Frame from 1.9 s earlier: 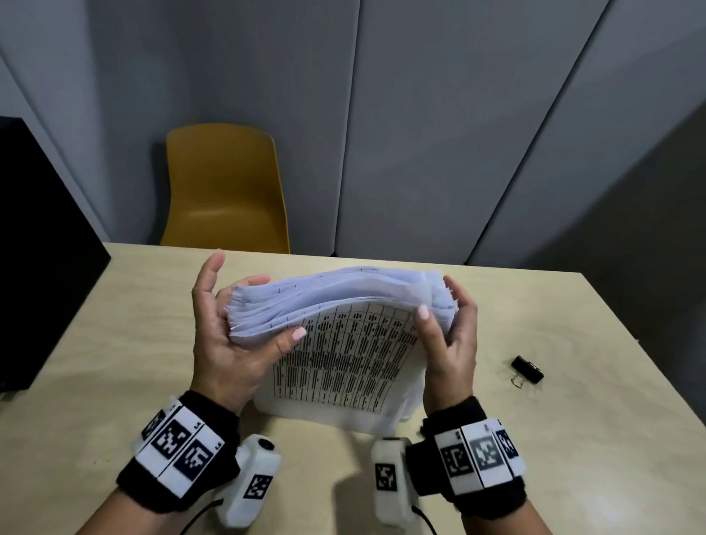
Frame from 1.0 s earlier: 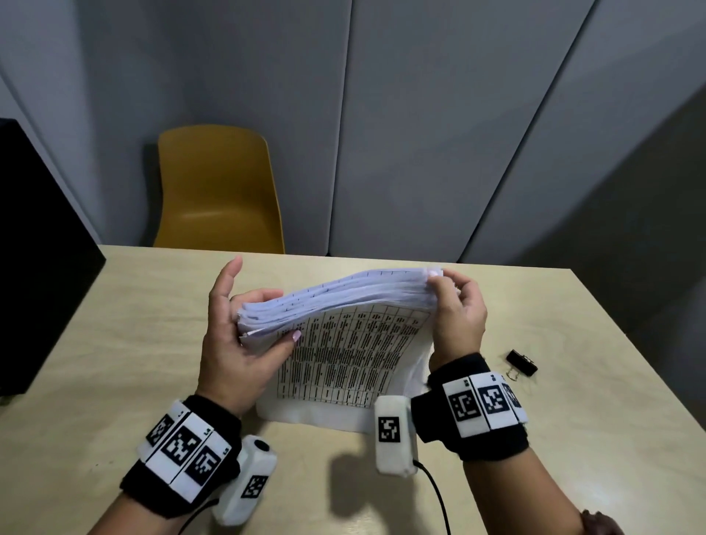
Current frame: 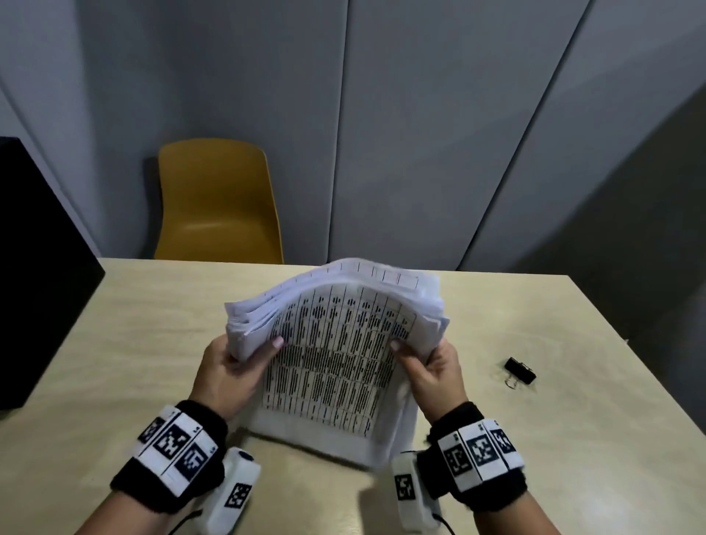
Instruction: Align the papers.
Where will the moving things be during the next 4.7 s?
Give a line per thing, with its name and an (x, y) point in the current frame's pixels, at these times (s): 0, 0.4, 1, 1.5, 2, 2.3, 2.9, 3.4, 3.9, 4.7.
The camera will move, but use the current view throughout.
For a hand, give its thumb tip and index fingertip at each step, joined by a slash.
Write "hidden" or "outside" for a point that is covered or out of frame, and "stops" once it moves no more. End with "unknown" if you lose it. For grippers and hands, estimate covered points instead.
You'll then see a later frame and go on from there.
stack of printed white papers: (333, 355) (332, 350) (328, 353) (328, 357) (328, 357) (326, 363) (329, 343) (325, 346) (327, 337) (327, 338)
left hand: (287, 346)/(284, 317) (285, 360)/(287, 334) (277, 346)/(244, 304) (284, 360)/(281, 332) (279, 353)/(284, 327) (282, 356)/(277, 329) (289, 339)/(272, 312) (242, 263)/(233, 271) (244, 262)/(247, 277) (290, 308)/(258, 272)
right hand: (389, 346)/(392, 344) (377, 355)/(391, 342) (384, 333)/(419, 283) (383, 330)/(412, 271) (391, 324)/(411, 276) (377, 345)/(388, 300) (372, 352)/(379, 340) (405, 283)/(404, 285) (408, 267)/(406, 302) (364, 326)/(400, 282)

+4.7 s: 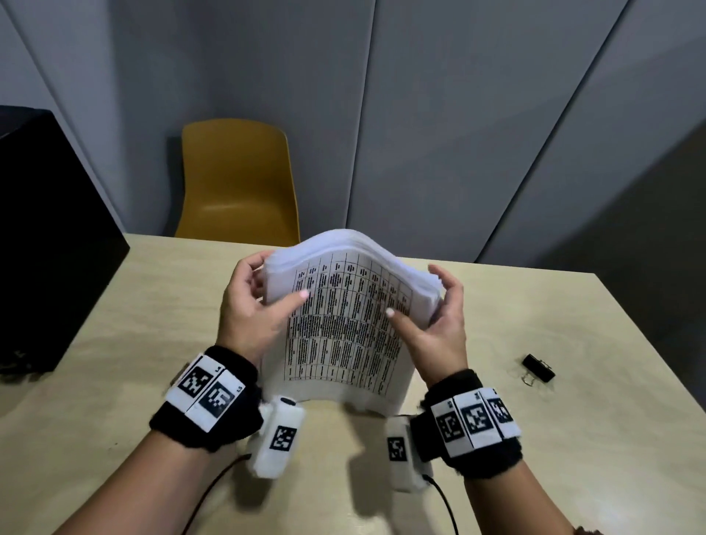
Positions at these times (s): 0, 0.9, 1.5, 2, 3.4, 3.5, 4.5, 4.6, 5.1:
stack of printed white papers: (345, 322) (350, 341) (333, 341) (332, 327) (336, 345) (336, 347) (336, 347) (337, 344) (335, 340)
left hand: (311, 291)/(279, 253) (302, 343)/(301, 329) (292, 339)/(292, 346) (277, 343)/(277, 328) (255, 337)/(246, 287) (254, 337)/(260, 302) (265, 344)/(253, 308) (262, 336)/(270, 323) (249, 286)/(245, 306)
right hand: (384, 312)/(423, 270) (392, 351)/(398, 344) (386, 351)/(422, 325) (406, 367)/(402, 344) (428, 343)/(438, 301) (429, 344)/(426, 312) (415, 348)/(422, 334) (417, 344)/(422, 337) (426, 302)/(431, 317)

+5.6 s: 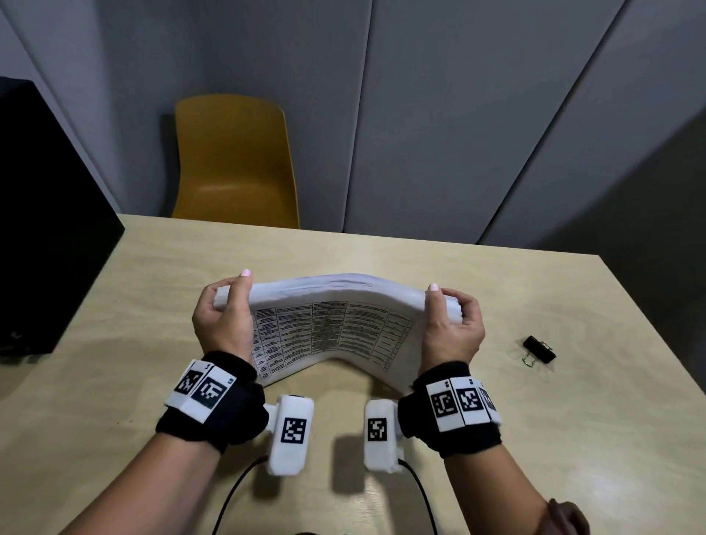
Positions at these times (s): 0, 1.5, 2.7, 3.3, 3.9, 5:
stack of printed white papers: (336, 321) (332, 326) (332, 325) (338, 327) (352, 314) (349, 313)
left hand: (246, 269)/(247, 283) (269, 335)/(266, 323) (254, 313)/(244, 279) (273, 329)/(271, 320) (294, 346)/(292, 328) (295, 298)/(295, 290)
right hand: (430, 282)/(438, 294) (400, 345)/(406, 332) (433, 327)/(414, 285) (408, 337)/(415, 326) (405, 326)/(403, 318) (398, 307)/(411, 298)

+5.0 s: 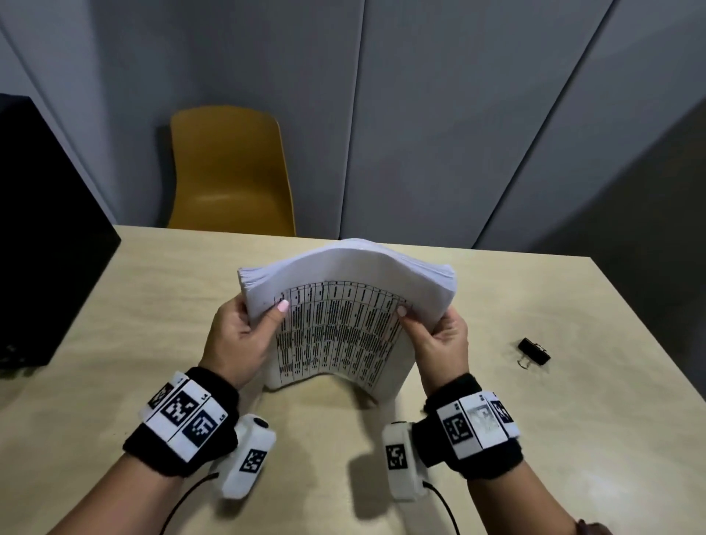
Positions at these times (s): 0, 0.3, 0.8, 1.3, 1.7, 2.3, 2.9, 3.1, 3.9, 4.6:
stack of printed white papers: (343, 318) (343, 325) (341, 323) (343, 321) (343, 323) (344, 322) (342, 314) (341, 323) (339, 353) (332, 418)
left hand: (290, 304)/(290, 296) (274, 288)/(260, 239) (258, 290)/(278, 244) (282, 292)/(298, 250) (264, 285)/(284, 248) (259, 287)/(280, 256) (304, 300)/(301, 281) (301, 333)/(302, 301) (310, 353)/(296, 341) (287, 399)/(287, 396)
right hand: (392, 311)/(404, 302) (421, 290)/(443, 249) (427, 294)/(419, 252) (410, 297)/(413, 252) (421, 292)/(413, 254) (424, 294)/(413, 253) (392, 310)/(395, 302) (389, 325)/(394, 305) (378, 373)/(387, 364) (385, 401)/(385, 409)

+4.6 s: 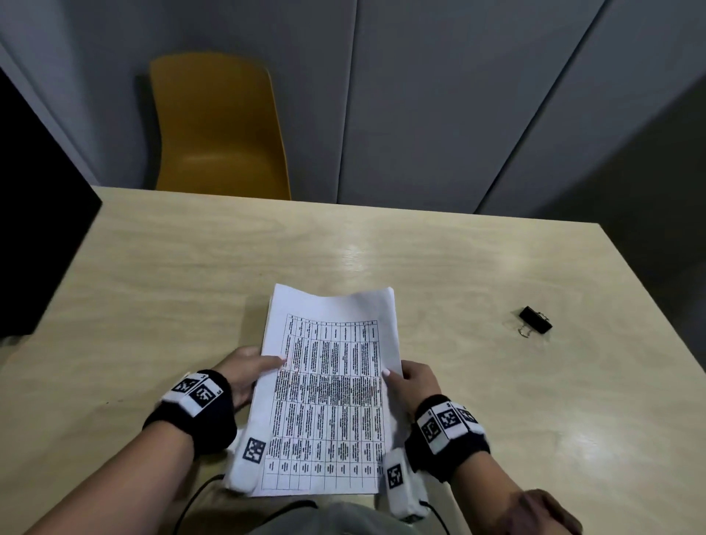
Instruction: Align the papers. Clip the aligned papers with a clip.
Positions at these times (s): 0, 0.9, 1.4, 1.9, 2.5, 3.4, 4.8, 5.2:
black binder clip: (535, 321) (535, 321) (541, 314) (471, 335) (349, 379) (346, 380) (325, 304) (331, 308)
left hand: (283, 368)/(283, 364) (285, 371)/(284, 369) (289, 365)/(280, 365) (287, 368)/(284, 366) (288, 366)/(286, 366) (278, 370)/(266, 367) (288, 375)/(287, 379) (296, 371)/(294, 379)
right hand: (383, 369)/(383, 377) (389, 375)/(399, 385) (534, 322)/(546, 299) (483, 332)/(470, 324) (336, 364)/(351, 342) (350, 377)/(367, 362) (339, 300)/(316, 276) (329, 334)/(325, 319)

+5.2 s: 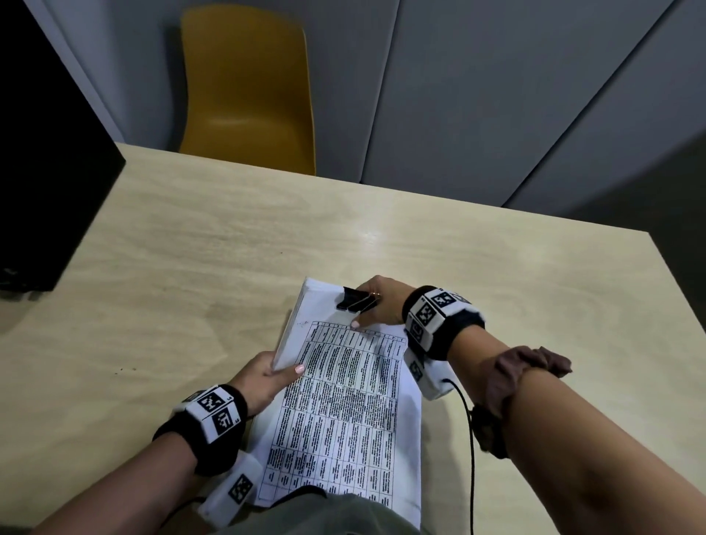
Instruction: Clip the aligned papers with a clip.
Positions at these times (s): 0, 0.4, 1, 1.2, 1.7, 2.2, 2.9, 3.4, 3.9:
stack of printed white papers: (345, 393) (345, 393) (345, 397) (344, 394) (344, 392) (343, 370) (351, 337) stops
black binder clip: (356, 300) (355, 300) (355, 300) (350, 297) (349, 294) (337, 268) (347, 256) stops
left hand: (313, 360)/(309, 366) (303, 364)/(304, 366) (301, 366)/(308, 364) (308, 365)/(303, 367) (314, 347)/(315, 344) (292, 329)/(303, 326) (290, 328)/(273, 302) (292, 328)/(275, 303) (287, 332)/(273, 304)
right hand: (350, 326)/(346, 308) (352, 283)/(348, 294) (333, 325)/(346, 303) (348, 296)/(347, 288) (350, 286)/(347, 281) (406, 364)/(411, 351) (417, 350)/(430, 327) (409, 353)/(422, 325) (409, 366)/(426, 334)

